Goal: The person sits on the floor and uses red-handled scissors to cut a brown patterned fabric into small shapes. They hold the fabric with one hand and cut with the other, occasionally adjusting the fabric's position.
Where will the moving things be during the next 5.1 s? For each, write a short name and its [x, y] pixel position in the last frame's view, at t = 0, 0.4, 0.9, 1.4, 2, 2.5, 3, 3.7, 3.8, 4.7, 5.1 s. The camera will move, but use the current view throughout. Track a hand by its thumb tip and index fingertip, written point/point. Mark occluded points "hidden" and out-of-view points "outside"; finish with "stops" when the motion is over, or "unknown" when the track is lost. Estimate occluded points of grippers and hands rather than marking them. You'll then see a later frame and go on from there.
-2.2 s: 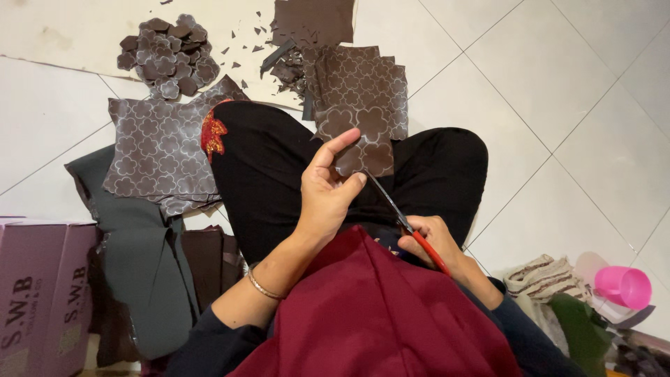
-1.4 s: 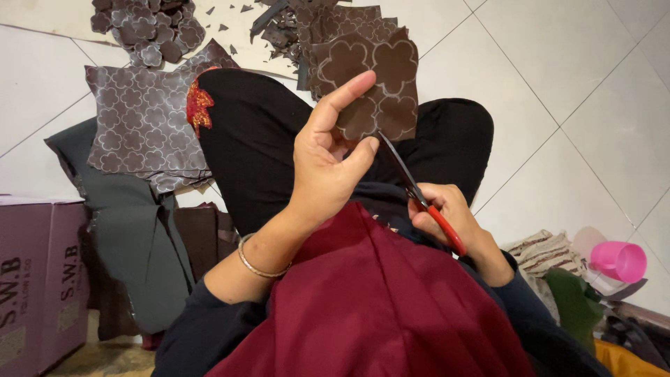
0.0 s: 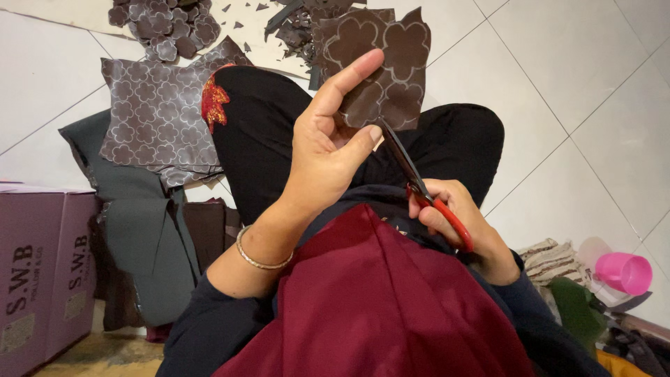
red-handled scissors: [425, 193] [419, 186] [424, 190] [430, 194] [430, 183] [428, 191] [423, 207] [427, 205] [428, 204] [408, 197] [390, 206]
small brown flower-patterned fabric piece: [377, 71] [370, 83] [386, 88] [393, 70] [378, 64] [377, 67] [380, 75] [387, 83] [389, 85] [365, 93] [344, 113]
left hand: [379, 131]/[373, 64] [369, 134]/[371, 64] [380, 138]/[386, 69] [387, 133]/[386, 61] [380, 117]/[370, 42] [377, 126]/[362, 56] [382, 130]/[362, 63] [385, 139]/[367, 68] [387, 142]/[369, 70] [363, 140]/[349, 77] [350, 155]/[335, 98]
right hand: [425, 216]/[420, 217] [410, 206]/[417, 205] [415, 207]/[425, 210] [424, 222]/[428, 215] [428, 204]/[424, 205] [422, 214]/[418, 211] [418, 237]/[415, 224] [423, 236]/[419, 219] [423, 235]/[420, 218] [400, 221]/[413, 222] [385, 226]/[408, 233]

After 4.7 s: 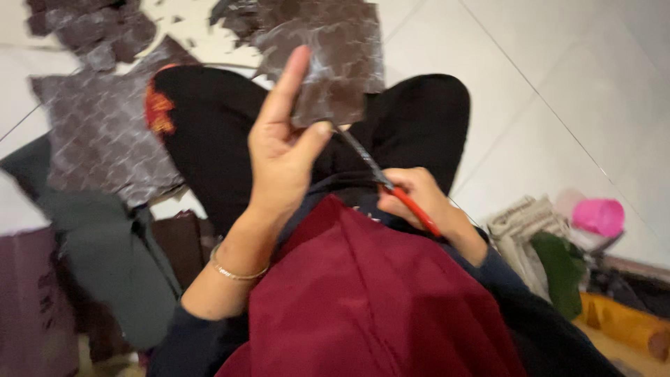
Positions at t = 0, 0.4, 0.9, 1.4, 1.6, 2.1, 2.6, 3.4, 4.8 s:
red-handled scissors: [383, 179] [368, 190] [366, 190] [369, 190] [381, 186] [425, 183] [420, 193] [417, 186] [416, 170]
small brown flower-patterned fabric piece: [319, 80] [303, 102] [304, 103] [306, 102] [320, 92] [322, 53] [351, 63] [351, 62] [331, 43]
left hand: [325, 129]/[299, 64] [317, 145]/[292, 88] [316, 147]/[291, 89] [320, 146]/[295, 86] [334, 139]/[310, 75] [332, 122]/[294, 39] [358, 133]/[324, 39] [364, 128]/[320, 49] [318, 107]/[299, 25]
right hand: [378, 205]/[392, 202] [364, 211]/[389, 213] [364, 216]/[388, 216] [367, 215]/[388, 213] [384, 215]/[384, 210] [430, 213]/[408, 202] [412, 227]/[408, 197] [409, 221]/[414, 197] [416, 206]/[411, 195]

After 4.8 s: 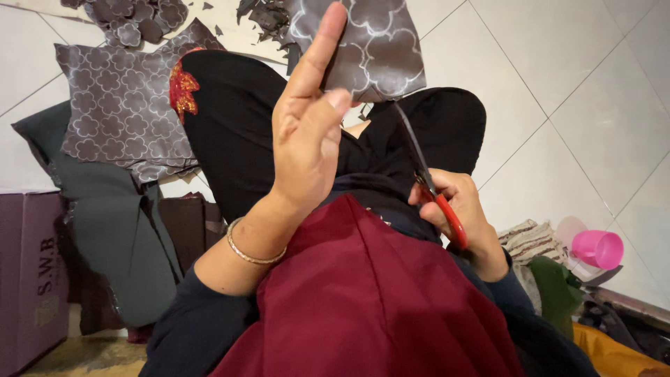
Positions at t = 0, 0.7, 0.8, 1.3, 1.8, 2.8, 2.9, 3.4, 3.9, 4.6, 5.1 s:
red-handled scissors: [426, 179] [400, 169] [398, 166] [402, 165] [406, 168] [528, 64] [523, 63] [514, 75] [482, 94] [489, 107] [484, 116]
small brown flower-patterned fabric piece: [363, 44] [354, 51] [346, 60] [331, 60] [329, 62] [396, 97] [394, 100] [379, 116] [372, 129] [385, 137] [381, 153]
left hand: [343, 104]/[334, 23] [373, 101]/[272, 30] [369, 102]/[278, 35] [357, 94]/[354, 86] [356, 97]/[352, 90] [347, 106]/[367, 80] [353, 115]/[364, 74] [379, 132]/[386, 109] [384, 140]/[365, 97] [383, 133]/[377, 136] [388, 142]/[403, 128]
right hand: [424, 214]/[418, 203] [397, 200]/[385, 187] [393, 197]/[384, 184] [397, 196]/[387, 189] [415, 197]/[392, 195] [447, 107]/[458, 96] [442, 111]/[452, 102] [431, 119]/[444, 107] [420, 134]/[426, 117] [419, 133]/[435, 120] [415, 135]/[436, 115]

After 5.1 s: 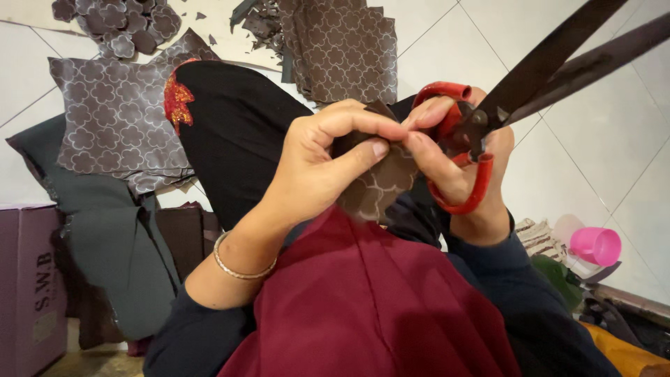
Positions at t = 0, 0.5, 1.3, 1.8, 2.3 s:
red-handled scissors: [477, 120] [446, 187] [450, 193] [458, 189] [462, 182]
small brown flower-patterned fabric piece: [377, 159] [359, 144] [369, 155] [363, 157] [362, 150]
left hand: [383, 148]/[397, 134] [365, 138]/[375, 116] [378, 151]/[397, 132] [377, 152]/[404, 135] [378, 138]/[408, 124]
right hand: [410, 140]/[429, 120] [431, 221]/[441, 200] [439, 232]/[450, 212] [449, 224]/[474, 208] [456, 221]/[488, 206]

